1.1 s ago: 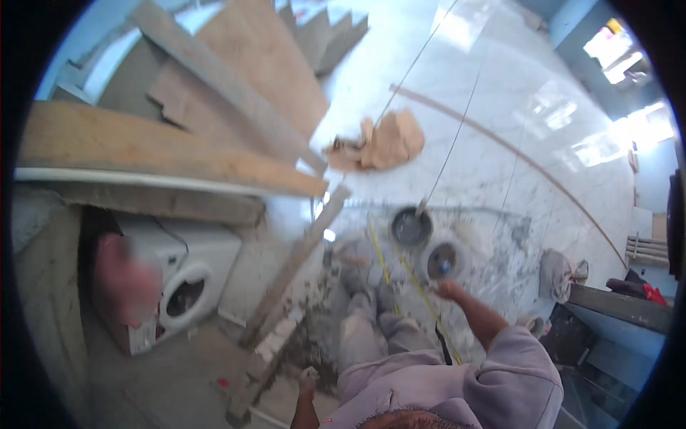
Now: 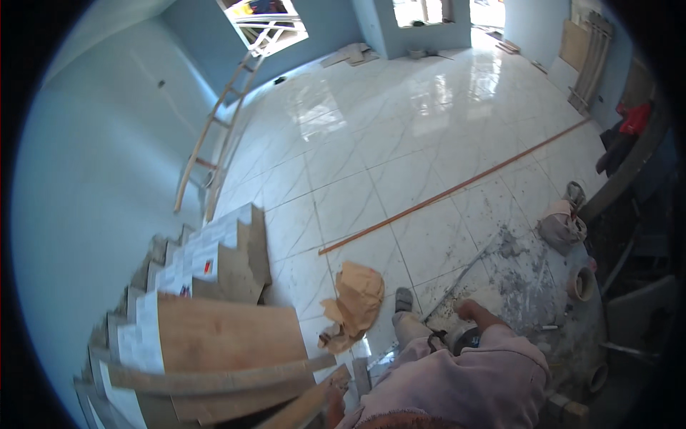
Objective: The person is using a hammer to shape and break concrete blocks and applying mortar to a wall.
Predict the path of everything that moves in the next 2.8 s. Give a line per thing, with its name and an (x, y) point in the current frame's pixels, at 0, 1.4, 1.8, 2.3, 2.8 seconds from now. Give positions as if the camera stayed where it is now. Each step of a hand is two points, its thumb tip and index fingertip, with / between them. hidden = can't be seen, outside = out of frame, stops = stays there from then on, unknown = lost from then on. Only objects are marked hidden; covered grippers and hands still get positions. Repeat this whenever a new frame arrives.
left hand: (330, 365)/(335, 362) (482, 105)/(494, 114) (407, 142)/(406, 148) (461, 95)/(456, 98) (481, 73)/(478, 76)
right hand: (458, 309)/(457, 307) (485, 130)/(489, 127) (537, 192)/(540, 195) (533, 141)/(532, 143) (532, 152)/(533, 154)

